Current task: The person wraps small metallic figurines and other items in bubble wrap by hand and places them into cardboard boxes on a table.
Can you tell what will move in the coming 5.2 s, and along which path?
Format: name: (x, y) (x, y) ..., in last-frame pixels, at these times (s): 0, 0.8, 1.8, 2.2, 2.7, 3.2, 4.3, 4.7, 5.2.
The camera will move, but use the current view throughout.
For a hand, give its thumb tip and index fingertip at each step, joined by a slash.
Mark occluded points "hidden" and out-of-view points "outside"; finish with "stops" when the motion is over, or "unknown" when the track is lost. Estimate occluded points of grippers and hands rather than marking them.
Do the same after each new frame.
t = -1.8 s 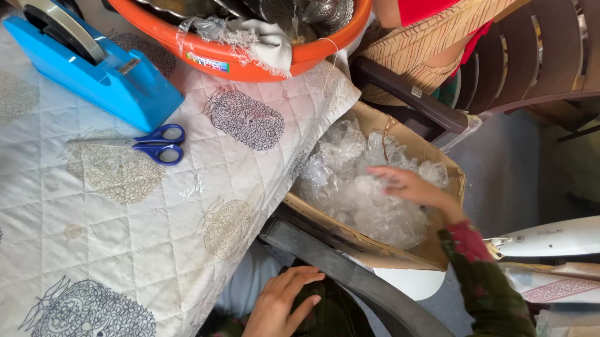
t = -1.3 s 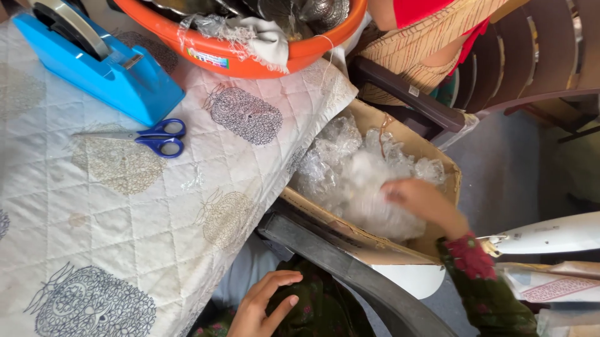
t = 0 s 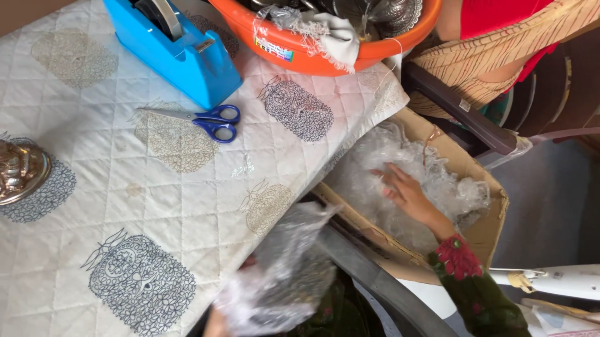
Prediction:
clear bubble wrap sheet: (277, 271) (271, 328) (48, 215) (62, 205) (67, 260) (379, 174) hidden hidden hidden
left hand: (250, 300)/(258, 291) outside/(250, 319) outside outside outside (310, 295)/(307, 293) (321, 194)/(313, 176) (315, 196)/(315, 176) (347, 196)/(338, 169)
right hand: (383, 193)/(374, 173) outside (43, 159)/(31, 145) (68, 108)/(59, 101) (3, 267)/outside (357, 197)/(366, 184) (356, 179)/(344, 168) (419, 138)/(423, 129) (348, 221)/(343, 217)

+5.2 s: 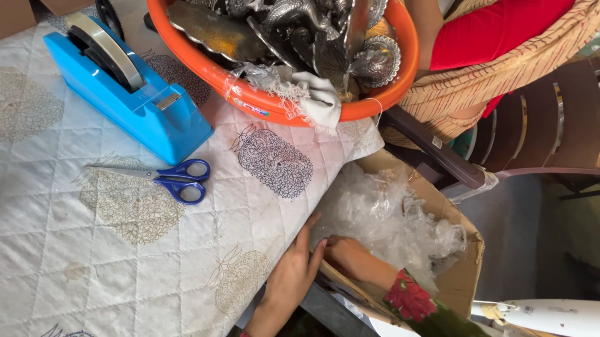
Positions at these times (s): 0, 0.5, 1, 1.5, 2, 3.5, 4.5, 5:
small bubble wrap piece: hidden hidden (326, 248) (307, 258) (311, 294) hidden hidden hidden
large clear bubble wrap sheet: hidden hidden hidden hidden hidden hidden (363, 229) (378, 204)
left hand: (323, 242)/(312, 214) (320, 251)/(319, 235) (330, 265)/(315, 227) (270, 273)/(276, 251) (267, 288)/(261, 287) (340, 241)/(317, 239) (342, 227)/(337, 223) (335, 223)/(327, 216)
right hand: (327, 261)/(321, 256) (383, 203)/(400, 181) (334, 313)/(326, 268) (360, 253)/(360, 233) (371, 260)/(354, 237) (481, 143)/(471, 131) (372, 249)/(370, 237) (375, 237)/(381, 225)

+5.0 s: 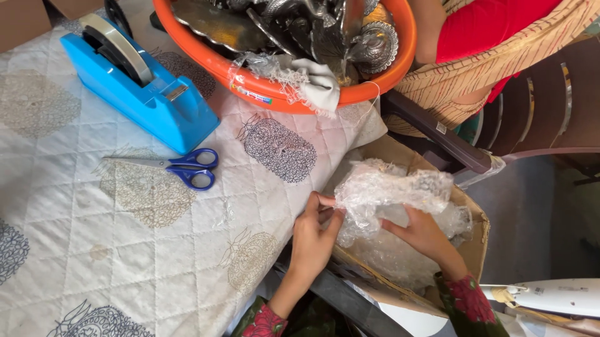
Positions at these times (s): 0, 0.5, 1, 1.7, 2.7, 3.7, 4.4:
large clear bubble wrap sheet: (384, 192) (367, 201) (271, 284) (66, 275) (75, 267) (71, 303) (19, 305)
left hand: (340, 210)/(333, 204) (297, 204)/(294, 204) (236, 244)/(238, 233) outside/(55, 327) outside (348, 228)/(335, 224) (27, 291)/outside
right hand: (382, 225)/(388, 214) (366, 224)/(362, 202) (304, 265)/(288, 250) (55, 166)/(35, 175) (69, 183)/(78, 155) (34, 224)/(30, 190) (15, 234)/(34, 210)

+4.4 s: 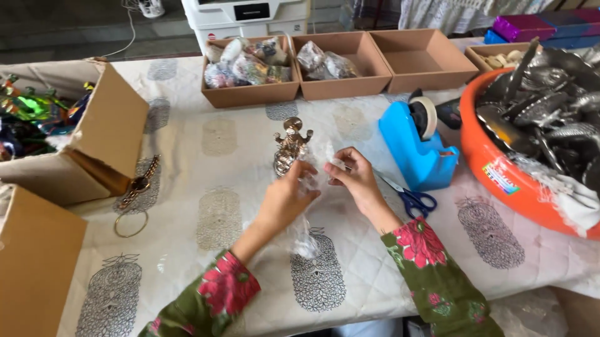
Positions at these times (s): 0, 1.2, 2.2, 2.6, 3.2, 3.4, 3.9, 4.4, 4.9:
large clear bubble wrap sheet: (305, 197) (275, 160) (269, 161) (268, 155) (272, 162) (278, 159) (285, 153) (288, 166) (294, 177)
left hand: (319, 193)/(309, 170) (257, 114)/(257, 107) (263, 101)/(260, 106) (241, 86)/(245, 91) (263, 100)/(256, 100) (261, 103)/(254, 104) (257, 91)/(250, 98) (264, 99)/(261, 100) (297, 132)/(279, 94)
right hand: (328, 164)/(338, 159) (315, 142)/(307, 129) (294, 129)/(291, 89) (319, 108)/(314, 108) (293, 121)/(290, 106) (306, 99)/(300, 99) (310, 89)/(307, 90) (316, 102)/(312, 91) (297, 120)/(290, 90)

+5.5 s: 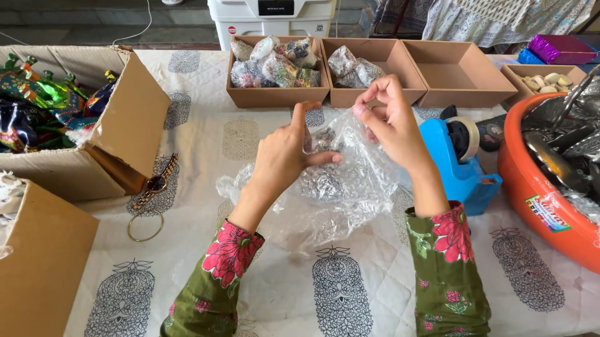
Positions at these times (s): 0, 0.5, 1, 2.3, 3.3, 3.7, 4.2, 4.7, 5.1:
large clear bubble wrap sheet: (323, 187) (323, 194) (327, 213) (322, 193) (343, 188) (342, 188) (341, 195) stops
left hand: (342, 161)/(313, 105) (311, 151)/(299, 121) (309, 157)/(309, 118) (283, 134)/(269, 131) (315, 131)/(281, 81) (314, 140)/(300, 117) (313, 141)/(308, 127) (307, 143)/(306, 125) (302, 137)/(303, 127)
right hand: (357, 108)/(373, 100) (370, 107)/(380, 103) (327, 148)/(318, 112) (340, 155)/(344, 143) (338, 121)/(335, 112) (345, 113)/(342, 108) (336, 120)/(335, 115) (346, 112)/(345, 111) (349, 124)/(342, 101)

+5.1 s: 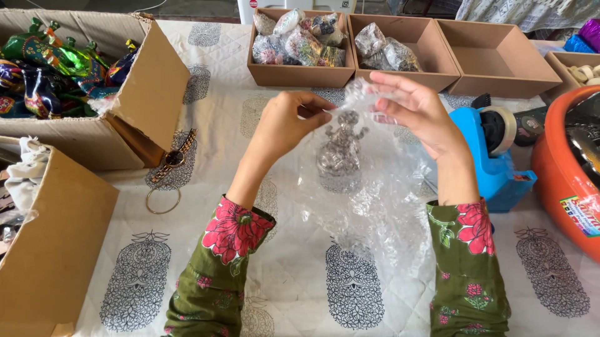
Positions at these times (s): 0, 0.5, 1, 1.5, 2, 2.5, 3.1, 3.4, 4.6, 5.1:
large clear bubble wrap sheet: (366, 183) (371, 197) (376, 213) (369, 205) (358, 203) (358, 205) (357, 211) (354, 209) (328, 240) (324, 238)
left hand: (328, 117)/(329, 106) (348, 115)/(340, 112) (344, 114)/(339, 115) (337, 108)/(337, 114) (330, 95)/(330, 104) (334, 107)/(329, 105) (338, 101)/(335, 101) (334, 98)/(331, 104) (201, 54)/(194, 54) (44, 76)/(48, 80)
right hand: (380, 105)/(373, 80) (369, 105)/(367, 102) (362, 105)/(363, 107) (360, 103)/(362, 100) (365, 99)/(365, 91) (361, 133)/(348, 101) (346, 135)/(347, 99) (346, 131)/(342, 113) (343, 168)/(336, 164) (345, 161)/(336, 153)

